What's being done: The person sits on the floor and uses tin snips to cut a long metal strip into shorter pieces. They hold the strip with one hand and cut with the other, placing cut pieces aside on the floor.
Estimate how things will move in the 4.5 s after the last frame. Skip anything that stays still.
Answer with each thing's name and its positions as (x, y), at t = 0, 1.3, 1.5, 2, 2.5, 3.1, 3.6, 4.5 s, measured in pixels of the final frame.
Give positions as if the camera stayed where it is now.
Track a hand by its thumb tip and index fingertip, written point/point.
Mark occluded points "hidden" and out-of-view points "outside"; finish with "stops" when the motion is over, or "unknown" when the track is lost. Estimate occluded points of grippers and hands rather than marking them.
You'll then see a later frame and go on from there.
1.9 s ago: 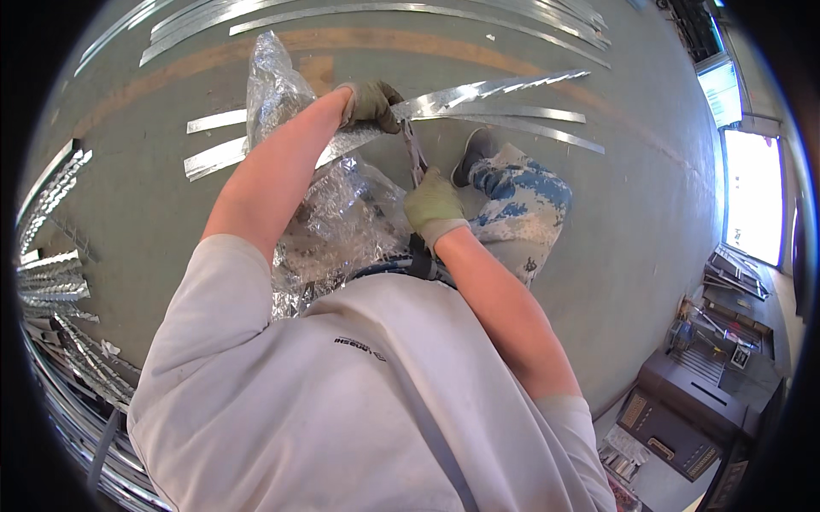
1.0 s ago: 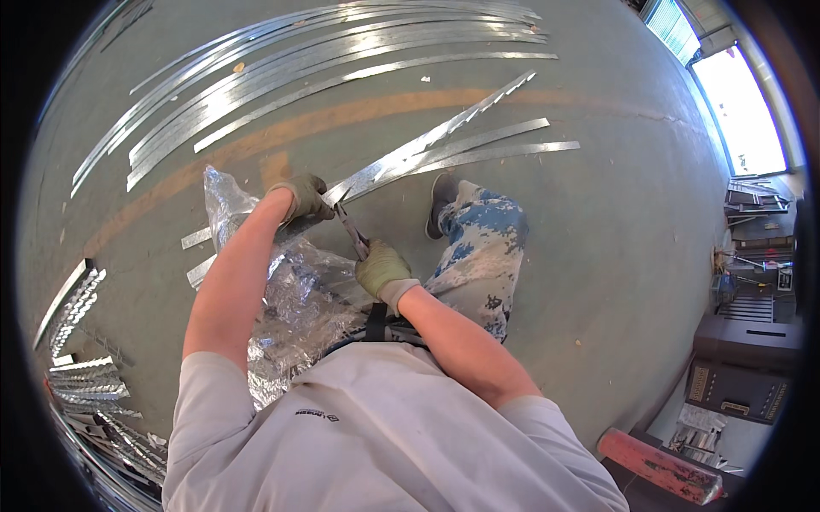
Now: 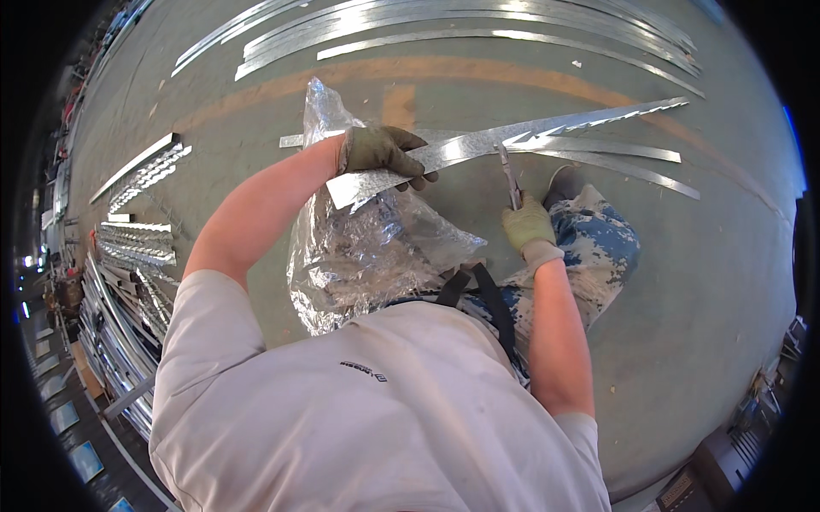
pliers with red and yellow handles: (514, 189) (461, 223) (461, 222) (465, 221) (464, 222) (467, 216) (470, 223) (470, 222)
left hand: (423, 173)/(433, 166) (426, 169)/(434, 164) (425, 168)/(434, 164) (430, 166)/(445, 161) (430, 167)/(443, 164) (430, 163)/(448, 154) (433, 162)/(451, 148) (428, 164)/(447, 146)
right hand: (506, 207)/(519, 197) (452, 238)/(450, 239) (452, 237)/(449, 237) (458, 237)/(457, 239) (461, 237)/(452, 243) (464, 230)/(446, 240) (456, 235)/(451, 236) (458, 230)/(452, 227)

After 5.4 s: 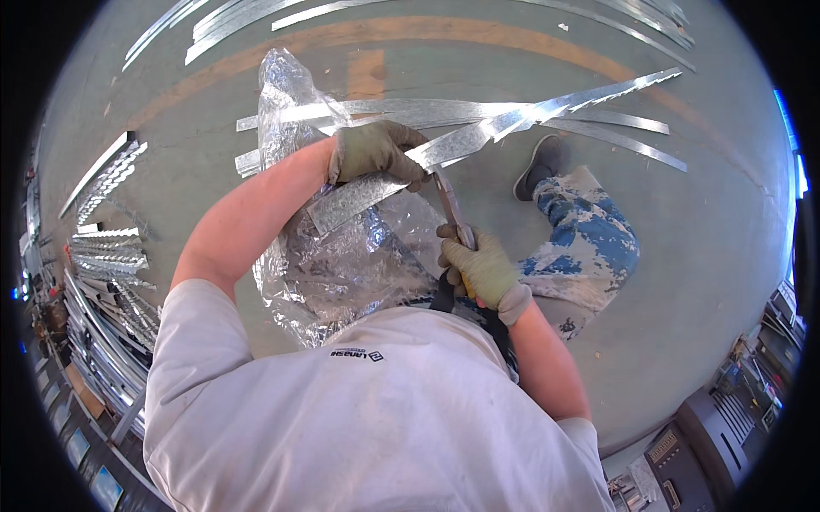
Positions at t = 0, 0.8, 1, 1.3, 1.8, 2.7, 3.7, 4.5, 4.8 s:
long notched metal strip: (487, 129) (489, 129) (483, 133) (488, 127) (490, 130) (516, 139) (510, 123) (512, 127) (516, 125)
pliers with red and yellow handles: (457, 224) (470, 230) (468, 228) (471, 218) (478, 216) (485, 208) (446, 245) (440, 239) (438, 240)
left hand: (425, 179)/(435, 163) (435, 174)/(436, 160) (434, 178)/(437, 163) (443, 171)/(450, 158) (447, 165)/(456, 156) (408, 120)/(433, 154) (405, 152)/(400, 147) (401, 151)/(404, 156) (399, 157)/(402, 168)
right hand: (444, 243)/(441, 234) (442, 245)/(454, 231) (443, 250)/(454, 236) (461, 245)/(481, 225) (458, 244)/(487, 228) (469, 231)/(491, 208) (430, 268)/(433, 263) (424, 261)/(422, 242) (424, 265)/(417, 238)

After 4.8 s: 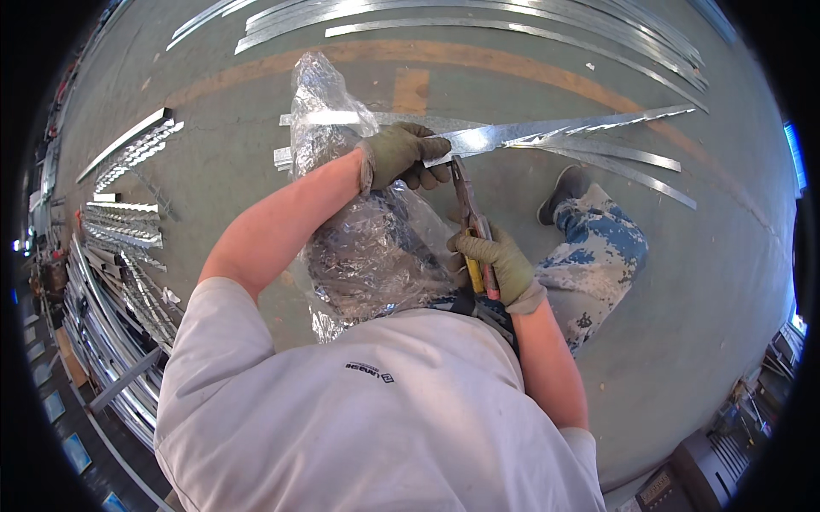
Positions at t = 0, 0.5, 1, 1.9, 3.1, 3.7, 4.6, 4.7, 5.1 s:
long notched metal strip: (545, 128) (537, 127) (535, 124) (566, 131) (577, 142) (507, 164) (36, 270) (40, 276) (91, 229)
pliers with red and yellow handles: (473, 221) (468, 221) (471, 212) (474, 194) (562, 196) (578, 179) hidden hidden (112, 55)
left hand: (447, 145)/(447, 156) (446, 150)/(437, 165) (452, 147)/(445, 162) (463, 133)/(461, 146) (442, 131)/(432, 165) (319, 243)/(335, 265) (144, 376)/(169, 365) (155, 389)/(179, 375) (202, 398)/(230, 375)
right hand: (460, 240)/(453, 221) (449, 242)/(448, 223) (462, 234)/(476, 212) (467, 221)/(483, 199) (562, 176)/(549, 168) (592, 153)/(586, 144) unknown

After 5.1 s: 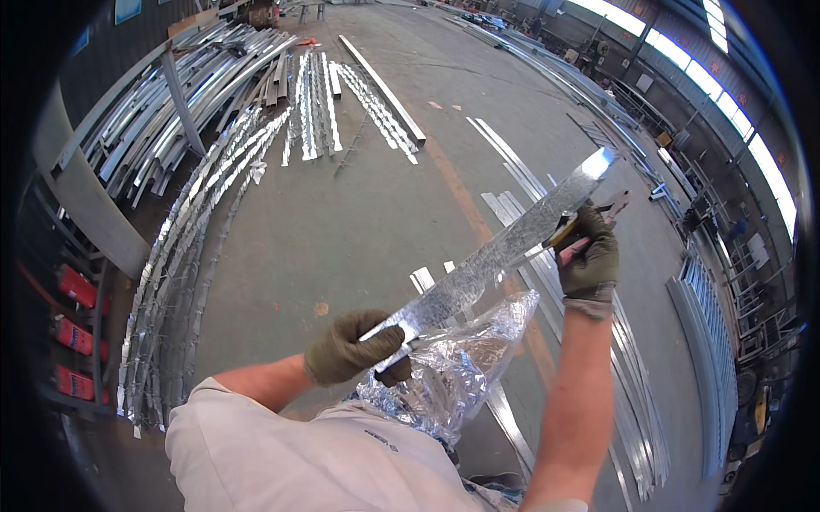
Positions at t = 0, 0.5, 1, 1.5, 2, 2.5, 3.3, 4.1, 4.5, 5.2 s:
long notched metal strip: (519, 239) (458, 252) (487, 261) (531, 276) (556, 298) (558, 312) (583, 298) (606, 297) (584, 287) (515, 338)
pliers with red and yellow handles: (587, 228) (500, 259) (513, 341) (566, 348) (586, 404) (607, 428) (663, 466) outside hidden hidden
left hand: (399, 332)/(406, 348) (417, 335)/(422, 346) (466, 328)/(470, 339) (524, 328)/(533, 339) (572, 386)/(584, 390) (585, 402)/(593, 415) (536, 285)/(532, 300) (598, 261)/(594, 257) (592, 265)/(582, 267) (531, 334)/(536, 336)
right hand: (582, 207)/(582, 203) (487, 250)/(485, 247) (487, 348)/(490, 331) (523, 354)/(544, 333) (538, 394)/(586, 380) (567, 407)/(607, 409) (655, 432)/(678, 435) outside outside outside

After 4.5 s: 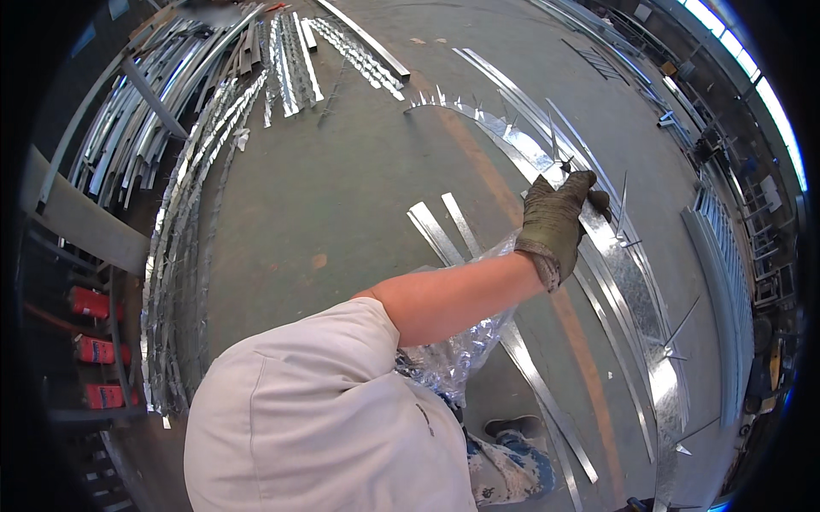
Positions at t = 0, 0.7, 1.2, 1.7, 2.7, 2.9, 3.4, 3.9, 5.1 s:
long notched metal strip: (583, 205) (511, 270) (510, 299) (510, 314) (546, 373) (560, 389) (541, 373) stops
pliers with red and yellow handles: hidden hidden (624, 509) (609, 504) (594, 489) (593, 488) (562, 497) (523, 479) (530, 481)
left hand: (589, 176)/(578, 180) (529, 264)/(536, 267) (495, 270)/(492, 280) (489, 292)/(490, 298) (568, 449)/(601, 441) (566, 456)/(604, 447) (555, 441)/(579, 424) (553, 435)/(575, 423) (550, 434)/(575, 423)
right hand: outside outside/(664, 499) (637, 503)/(657, 509) (625, 498)/(643, 497) (600, 480)/(610, 472) (599, 480)/(608, 470) (570, 494)/(573, 481) (518, 471)/(515, 468) (522, 479)/(528, 479)

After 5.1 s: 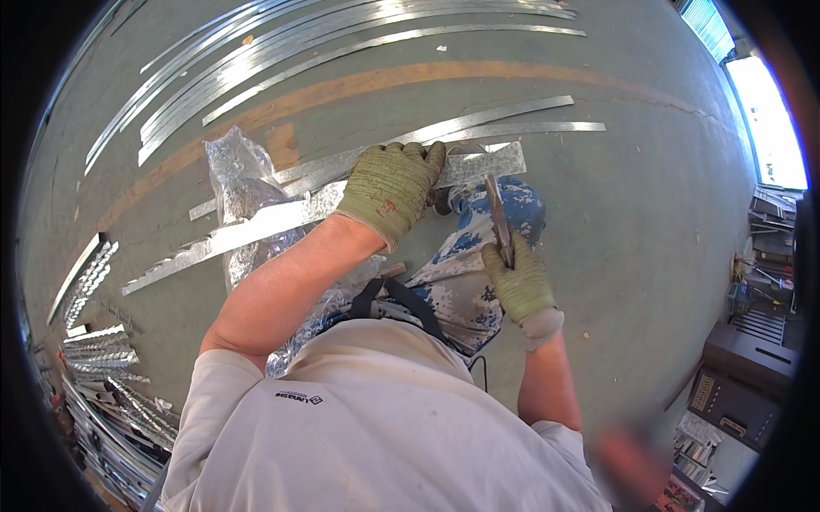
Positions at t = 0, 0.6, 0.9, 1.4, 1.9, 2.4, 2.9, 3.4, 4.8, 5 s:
long notched metal strip: (320, 205) (322, 203) (324, 202) (342, 198) (391, 193) (358, 195) (312, 207) (293, 211) (301, 213) (309, 210)
pliers with red and yellow handles: (501, 233) (502, 229) (501, 231) (499, 240) (483, 249) (484, 243) (490, 248) (443, 264) (444, 255) (438, 259)
left hand: (433, 193)/(434, 148) (432, 191)/(433, 146) (422, 194)/(433, 149) (419, 187)/(429, 153) (399, 212)/(420, 166) (409, 201)/(431, 157) (345, 212)/(367, 212) (355, 175)/(384, 167) (357, 182)/(387, 168) (356, 184)/(387, 170)
right hand: (488, 249)/(499, 230) (486, 246)/(490, 241) (486, 248)/(490, 246) (482, 257)/(473, 258) (485, 267)/(458, 276) (487, 255)/(451, 256) (496, 262)/(455, 251) (426, 283)/(425, 269) (424, 274)/(422, 266) (424, 279)/(415, 272)

